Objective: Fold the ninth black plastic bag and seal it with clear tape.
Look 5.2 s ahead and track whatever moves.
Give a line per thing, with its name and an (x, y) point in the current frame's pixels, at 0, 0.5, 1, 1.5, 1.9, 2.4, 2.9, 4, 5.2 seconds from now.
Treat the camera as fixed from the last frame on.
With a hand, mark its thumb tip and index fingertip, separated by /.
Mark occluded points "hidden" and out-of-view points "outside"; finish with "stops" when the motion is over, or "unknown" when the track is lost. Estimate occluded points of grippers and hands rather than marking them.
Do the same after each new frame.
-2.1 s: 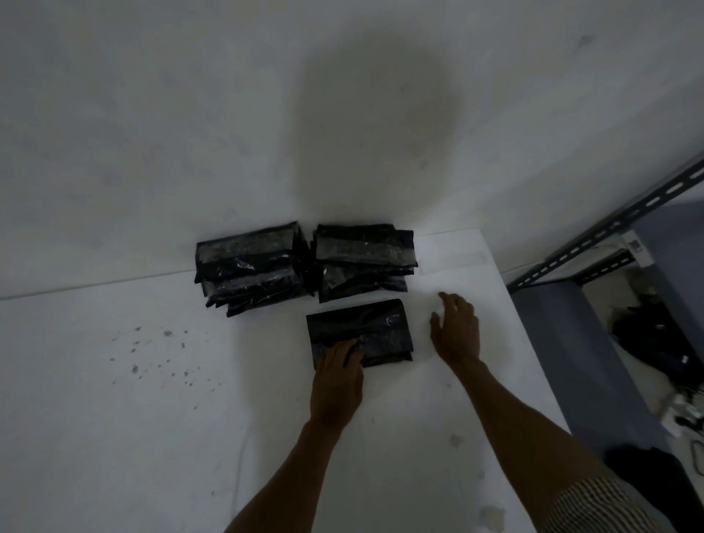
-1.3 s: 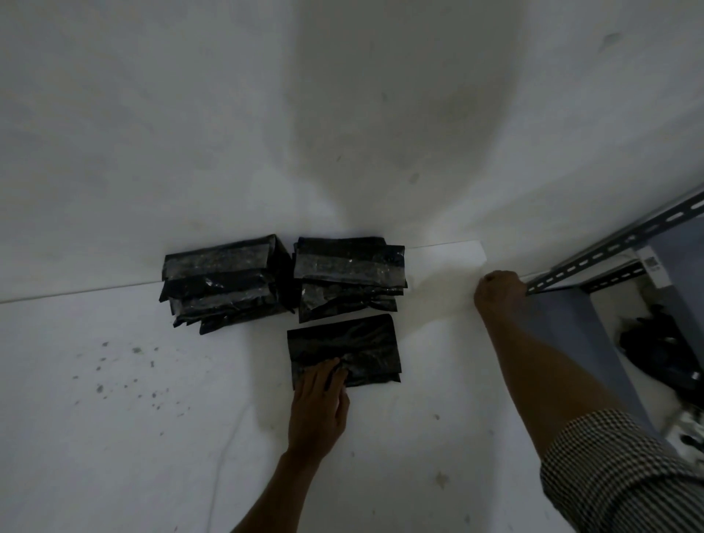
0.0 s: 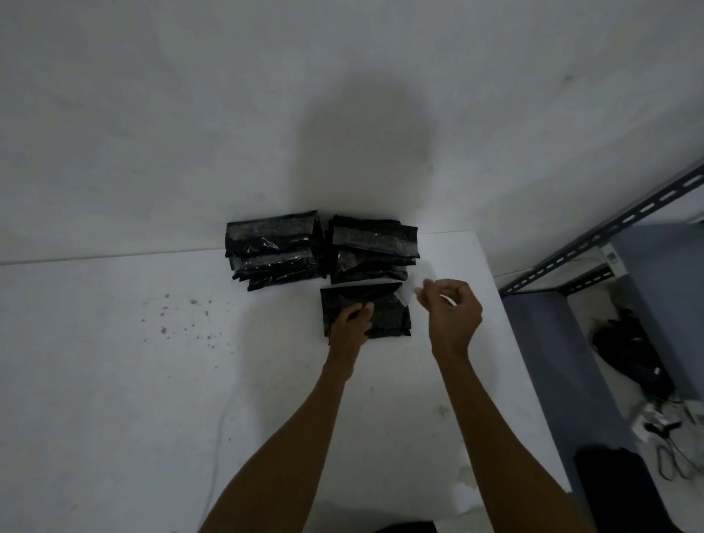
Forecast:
strip of clear tape: (405, 292) (376, 311) (378, 319) (378, 315) (372, 318) (373, 316) (370, 320) (370, 327) (364, 327)
left hand: (371, 310)/(367, 308) (355, 325)/(357, 324) (351, 337)/(347, 322) (340, 321)/(343, 318) (341, 335)/(337, 319) (342, 329)/(333, 317) (337, 329)/(331, 321) (330, 327)/(331, 327) (342, 338)/(343, 328)
right hand: (426, 284)/(431, 288) (412, 296)/(418, 306) (416, 305)/(422, 315) (416, 304)/(424, 313) (413, 306)/(419, 315) (413, 306)/(418, 315) (410, 321)/(417, 321) (407, 325)/(411, 325) (382, 334)/(380, 322)

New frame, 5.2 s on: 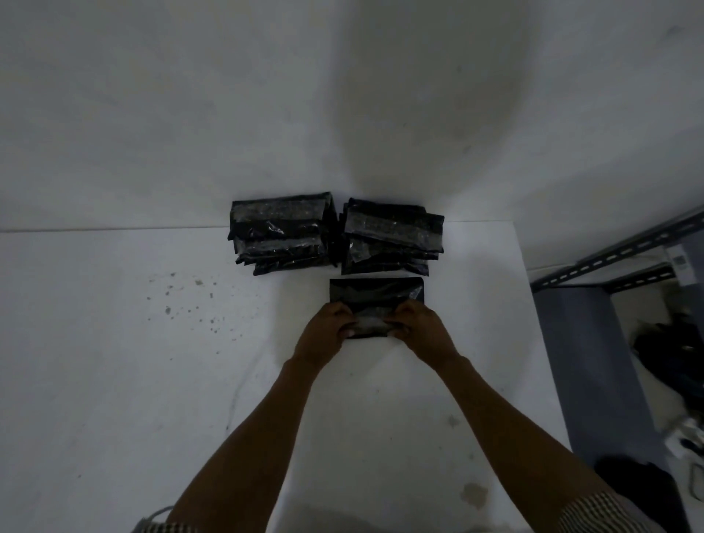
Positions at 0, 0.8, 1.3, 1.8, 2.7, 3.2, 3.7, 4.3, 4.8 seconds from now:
folded black plastic bag: (376, 307) (376, 307) (376, 306) (376, 307) (376, 305) (375, 305) (374, 304) (340, 304) (377, 218)
strip of clear tape: (374, 324) (378, 326) (378, 323) (374, 323) (373, 324) (370, 323) (366, 322) (336, 316) (354, 276)
left hand: (349, 334)/(352, 323) (357, 340)/(357, 320) (348, 337)/(352, 320) (344, 336)/(351, 324) (354, 360)/(349, 323) (329, 338)/(318, 304) (312, 315)/(297, 288) stops
right hand: (393, 333)/(392, 320) (402, 339)/(414, 314) (405, 337)/(412, 321) (392, 332)/(393, 316) (386, 352)/(384, 320) (371, 341)/(374, 303) (359, 341)/(356, 291) (336, 327)/(334, 282) (369, 242)/(366, 198)

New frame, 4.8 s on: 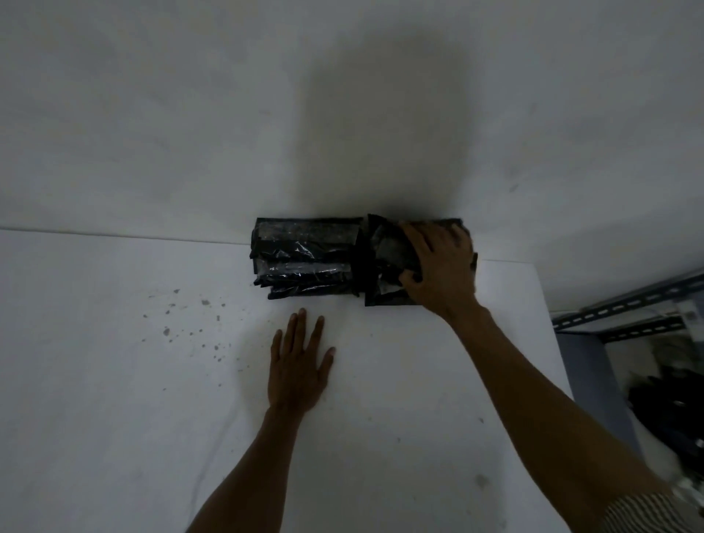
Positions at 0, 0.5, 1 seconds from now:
strip of clear tape: (386, 309) (406, 266) (405, 267)
right hand: (404, 273)/(406, 227) (380, 278)/(398, 232) (375, 282)/(397, 228)

